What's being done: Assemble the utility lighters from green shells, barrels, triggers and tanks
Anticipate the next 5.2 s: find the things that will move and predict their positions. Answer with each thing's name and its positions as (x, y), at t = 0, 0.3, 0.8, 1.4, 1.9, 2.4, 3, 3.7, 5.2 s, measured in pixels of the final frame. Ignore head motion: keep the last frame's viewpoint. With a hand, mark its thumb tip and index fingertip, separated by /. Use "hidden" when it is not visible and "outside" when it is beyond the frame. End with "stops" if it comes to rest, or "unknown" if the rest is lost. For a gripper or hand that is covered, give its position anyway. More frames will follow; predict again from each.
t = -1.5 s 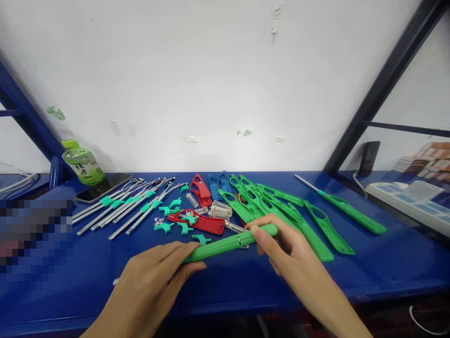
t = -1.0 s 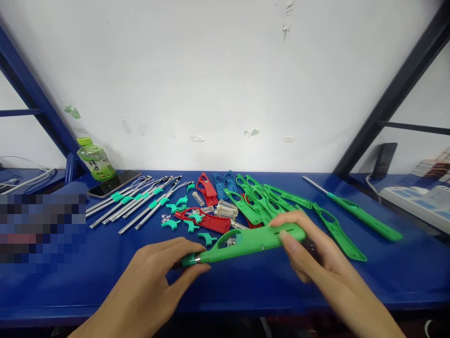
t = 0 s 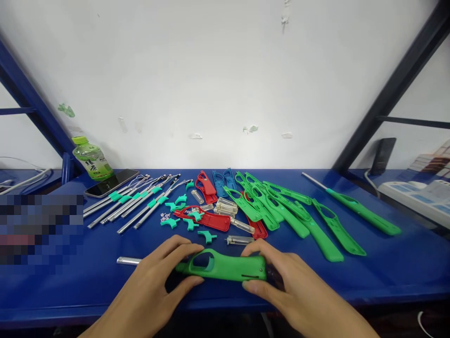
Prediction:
metal barrel with teal collar and wires: (131, 261) (128, 267) (167, 291) (148, 290) (139, 291) (138, 291) (138, 296) (116, 267) (126, 259)
small screwdriver with dark red handle: (273, 273) (274, 273) (277, 273) (273, 270) (273, 269) (273, 269) (273, 270) (273, 273) (265, 279)
left hand: (201, 270)/(205, 252) (196, 260)/(207, 256) (197, 257)/(202, 270) (198, 267)/(193, 271) (195, 266)/(195, 276) (196, 266)/(194, 279) (202, 272)/(192, 282) (189, 251)/(198, 246) (180, 275)/(184, 254)

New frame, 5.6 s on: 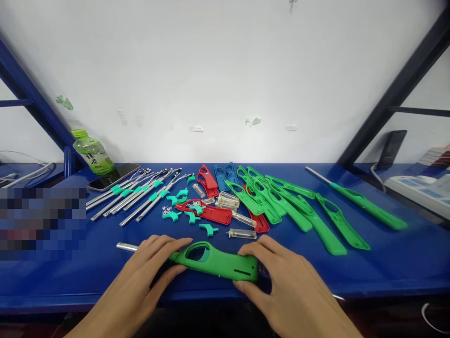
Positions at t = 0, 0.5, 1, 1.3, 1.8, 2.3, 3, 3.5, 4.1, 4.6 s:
green lighter shell, upper half: (218, 262) (232, 263) (232, 261) (232, 262) (232, 259) (238, 263) (238, 254) (226, 231) (223, 227) (204, 204)
green lighter shell, lower half: hidden hidden hidden hidden hidden hidden (239, 271) (228, 262) (219, 259) (219, 259)
metal barrel with teal collar and wires: (129, 247) (148, 248) (151, 244) (151, 244) (150, 244) (154, 249) (153, 249) (145, 243) (141, 241) (115, 247)
clear fuel tank: hidden hidden hidden hidden hidden hidden (246, 268) (227, 254) (220, 248) (200, 224)
small screwdriver with dark red handle: (264, 272) (263, 271) (268, 273) (268, 272) (267, 270) (279, 275) (275, 271) (275, 271) (305, 281) (276, 253)
left hand: (185, 263)/(191, 242) (234, 278)/(245, 246) (224, 263)/(240, 257) (225, 262)/(242, 254) (227, 259)/(242, 255) (235, 266)/(247, 256) (237, 260)/(244, 249) (219, 237)/(231, 223) (212, 230)/(225, 223) (201, 197)/(197, 216)
right hand: (246, 276)/(237, 258) (246, 272)/(234, 246) (250, 272)/(238, 237) (249, 271)/(238, 235) (247, 269)/(237, 238) (248, 280)/(243, 253) (246, 271)/(243, 258) (247, 269)/(242, 248) (227, 257)/(223, 246) (207, 234)/(206, 238)

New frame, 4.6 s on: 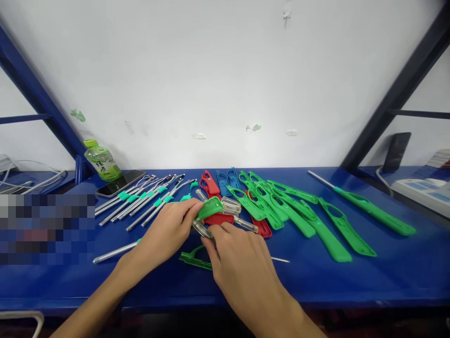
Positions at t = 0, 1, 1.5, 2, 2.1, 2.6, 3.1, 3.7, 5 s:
green lighter shell, upper half: (207, 209) (200, 206) (193, 201) (186, 196) (191, 202) (216, 240) (220, 247) (221, 249) (216, 253)
metal barrel with teal collar and wires: (122, 251) (107, 259) (76, 275) (85, 269) (97, 259) (129, 255) (131, 259) (129, 262) (99, 270)
clear fuel tank: (202, 229) (197, 224) (194, 217) (192, 211) (191, 210) (215, 250) (220, 250) (255, 241) (228, 199)
small screwdriver with dark red handle: (278, 259) (264, 250) hidden hidden hidden (303, 271) (304, 284) (297, 278) hidden
left hand: (203, 203)/(200, 221) (208, 204)/(192, 220) (193, 201)/(188, 197) (197, 196)/(193, 195) (198, 190)/(197, 207) (209, 211)/(220, 244) (201, 245)/(215, 247) (202, 243)/(211, 246) (181, 220)/(189, 227)
right hand: (209, 239)/(209, 243) (206, 231)/(202, 236) (180, 215)/(182, 202) (188, 205)/(193, 200) (199, 205)/(204, 213) (225, 254)/(225, 258) (234, 253)/(229, 253) (275, 250)/(266, 240) (229, 197)/(234, 195)

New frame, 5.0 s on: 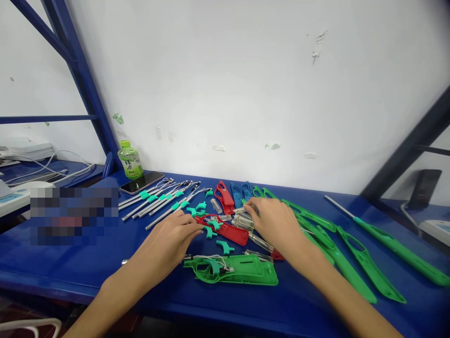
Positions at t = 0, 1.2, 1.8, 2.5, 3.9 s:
green lighter shell, upper half: (231, 266) (229, 267) (228, 267) (228, 265) (247, 252)
metal barrel with teal collar and wires: (125, 262) (141, 258) (136, 258) (178, 250) (186, 245)
teal trigger: (214, 268) (213, 265) (205, 219) hidden hidden
small screwdriver with dark red handle: hidden (258, 278) (258, 280) (259, 282) (281, 281)
left hand: (200, 226)/(205, 234) (205, 251)/(206, 261) (212, 216)/(212, 222) (190, 247)/(197, 246) (197, 237)/(206, 241)
right hand: (245, 210)/(249, 209) (238, 276)/(234, 259) (238, 276)/(236, 260) (238, 274)/(235, 257) (251, 261)/(254, 245)

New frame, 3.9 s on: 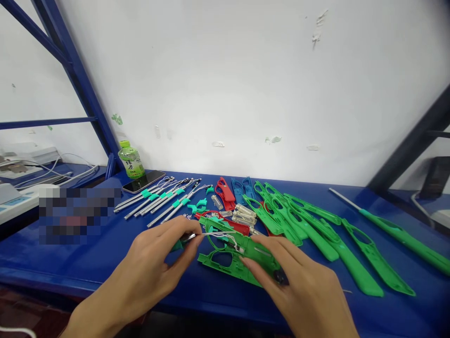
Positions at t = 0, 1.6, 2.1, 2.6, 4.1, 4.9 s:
green lighter shell, upper half: (246, 247) (303, 232) (316, 233) (335, 229) (313, 225) hidden
metal barrel with teal collar and wires: (184, 241) (135, 201) (132, 201) (132, 201) hidden hidden
small screwdriver with dark red handle: (281, 276) (357, 269) (369, 268) (396, 264) (343, 231) (428, 266)
assembled green utility lighter: (397, 234) (397, 234) (397, 234) (397, 234) (397, 234) (406, 234)
left hand: (195, 233)/(203, 238) (182, 190)/(178, 183) (182, 197)/(181, 189) (182, 197)/(180, 189) (219, 243)/(225, 225) (210, 242)/(218, 233)
right hand: (249, 256)/(253, 240) (311, 240)/(316, 223) (319, 237)/(329, 221) (343, 232)/(354, 220) (315, 216)/(311, 224) (411, 236)/(432, 255)

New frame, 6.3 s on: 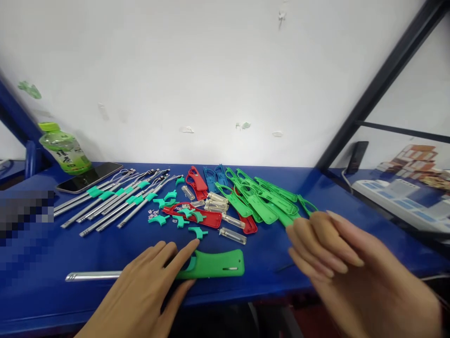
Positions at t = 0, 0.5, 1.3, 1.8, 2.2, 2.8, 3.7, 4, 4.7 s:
small screwdriver with dark red handle: (287, 268) (253, 257) (256, 237) (250, 248) (253, 244) (254, 242) (258, 238) (255, 241) (254, 237)
right hand: (337, 210)/(356, 272) (292, 207)/(301, 258) (261, 228)/(258, 227) (254, 242)/(238, 243) (257, 234)/(246, 236) (260, 234)/(252, 234) (268, 231)/(254, 231) (262, 235)/(251, 234) (258, 236)/(251, 230)

